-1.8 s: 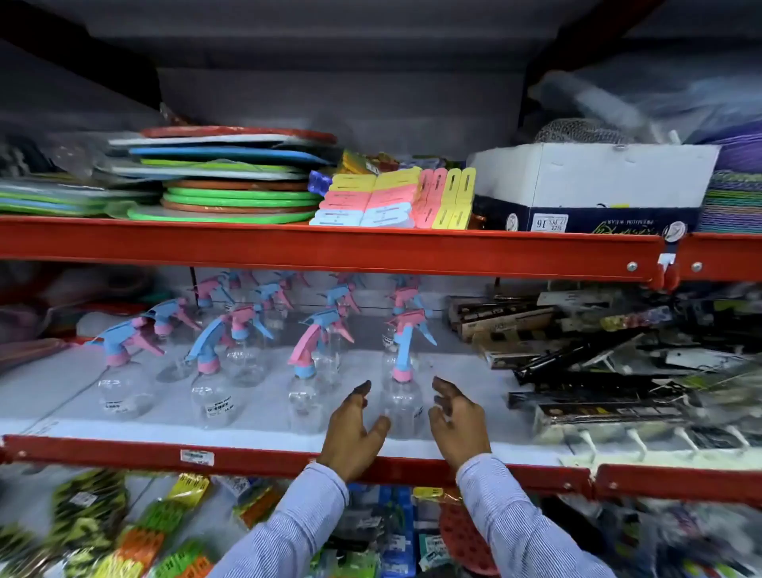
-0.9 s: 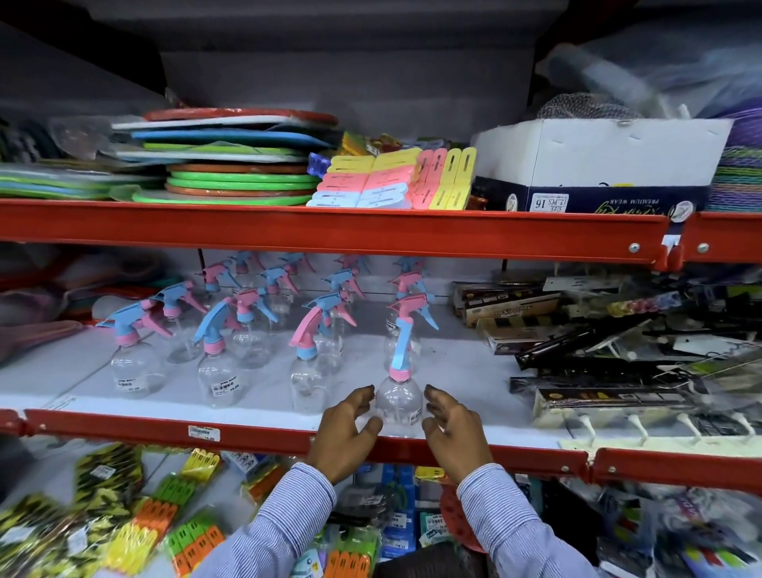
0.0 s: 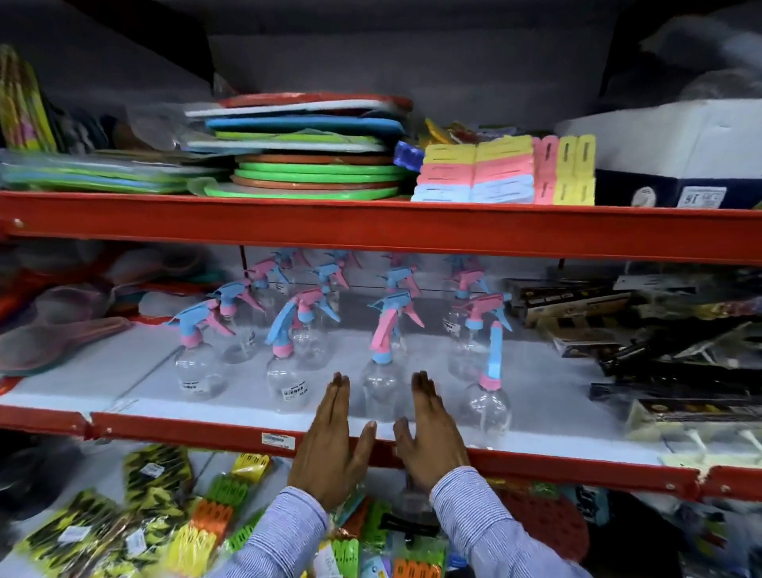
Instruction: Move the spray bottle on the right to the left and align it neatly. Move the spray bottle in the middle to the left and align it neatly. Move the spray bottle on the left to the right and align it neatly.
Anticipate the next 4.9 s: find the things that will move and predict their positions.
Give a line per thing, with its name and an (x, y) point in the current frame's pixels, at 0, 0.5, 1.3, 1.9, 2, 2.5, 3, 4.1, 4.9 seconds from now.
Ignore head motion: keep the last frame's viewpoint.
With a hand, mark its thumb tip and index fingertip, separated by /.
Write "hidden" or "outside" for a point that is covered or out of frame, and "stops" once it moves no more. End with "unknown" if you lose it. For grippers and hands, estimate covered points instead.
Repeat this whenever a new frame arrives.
clear spray bottle with blue head: (285, 364) (285, 364) (285, 364) (285, 364) (285, 364) (280, 368) (276, 378) stops
clear spray bottle with blue head: (195, 354) (195, 354) (195, 354) (195, 354) (195, 354) (195, 354) (195, 354) (197, 353) (177, 372)
left hand: (373, 421)/(345, 374) (361, 406)/(369, 378) (312, 452)/(297, 396) (255, 419)/(241, 372) (254, 408)/(244, 366) (254, 400)/(262, 371) (240, 414)/(243, 379) (175, 392)/(173, 353) (138, 415)/(146, 375)
right hand: (400, 415)/(417, 370) (406, 413)/(397, 380) (377, 457)/(389, 400) (282, 411)/(306, 366) (289, 402)/(314, 362) (299, 400)/(308, 369) (291, 422)/(312, 376) (199, 386)/(226, 354) (183, 410)/(207, 372)

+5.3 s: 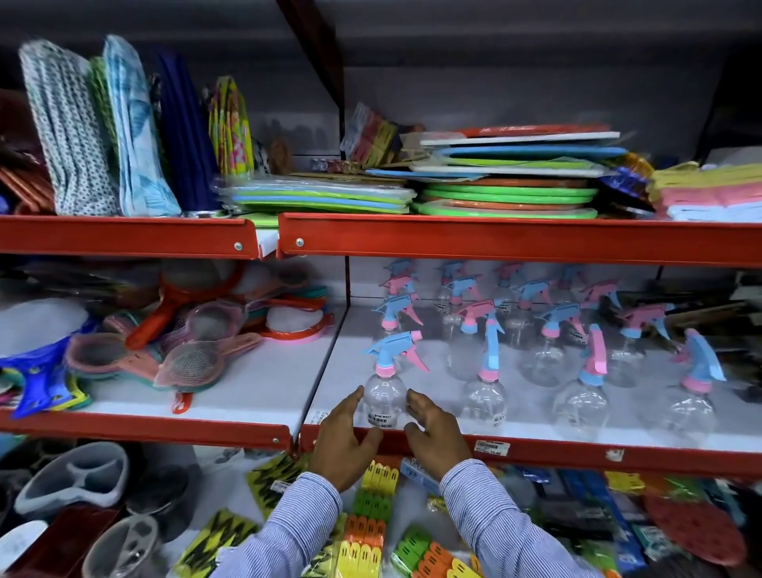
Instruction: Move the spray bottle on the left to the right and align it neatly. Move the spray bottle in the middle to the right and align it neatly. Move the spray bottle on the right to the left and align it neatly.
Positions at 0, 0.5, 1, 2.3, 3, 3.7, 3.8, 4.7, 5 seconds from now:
left hand: (377, 427)/(371, 385) (384, 421)/(386, 389) (486, 430)/(466, 392) (486, 419)/(457, 378) (546, 444)/(549, 414) (612, 447)/(582, 404) (610, 444)/(576, 400) (618, 442)/(585, 390) (667, 461)/(654, 411)
right hand: (409, 426)/(407, 391) (468, 435)/(454, 404) (507, 402)/(504, 373) (515, 429)/(503, 400) (630, 441)/(624, 422) (614, 425)/(599, 391) (619, 427)/(603, 396) (666, 446)/(646, 408) (759, 456)/(748, 434)

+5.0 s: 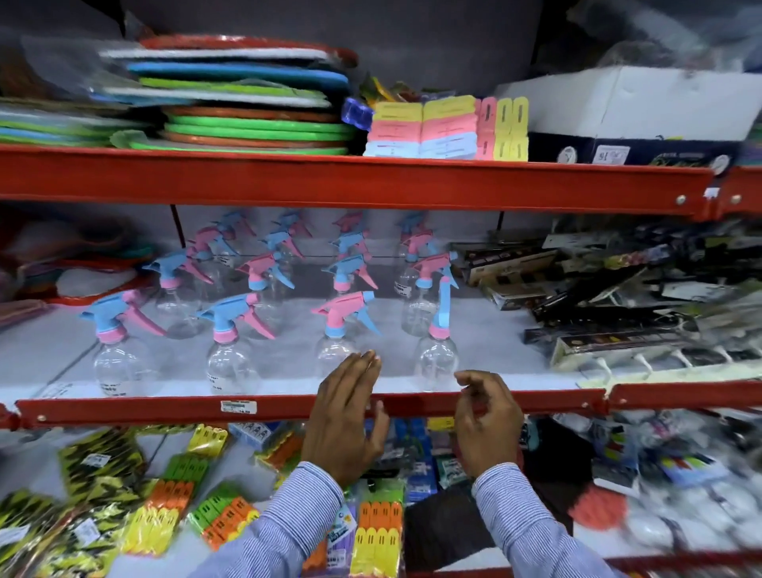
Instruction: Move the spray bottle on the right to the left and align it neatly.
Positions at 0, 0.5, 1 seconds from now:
left hand: (380, 408)/(378, 360) (437, 389)/(425, 357) (436, 380)/(414, 342)
right hand: (468, 395)/(457, 376) (457, 375)/(444, 336) (466, 370)/(457, 355)

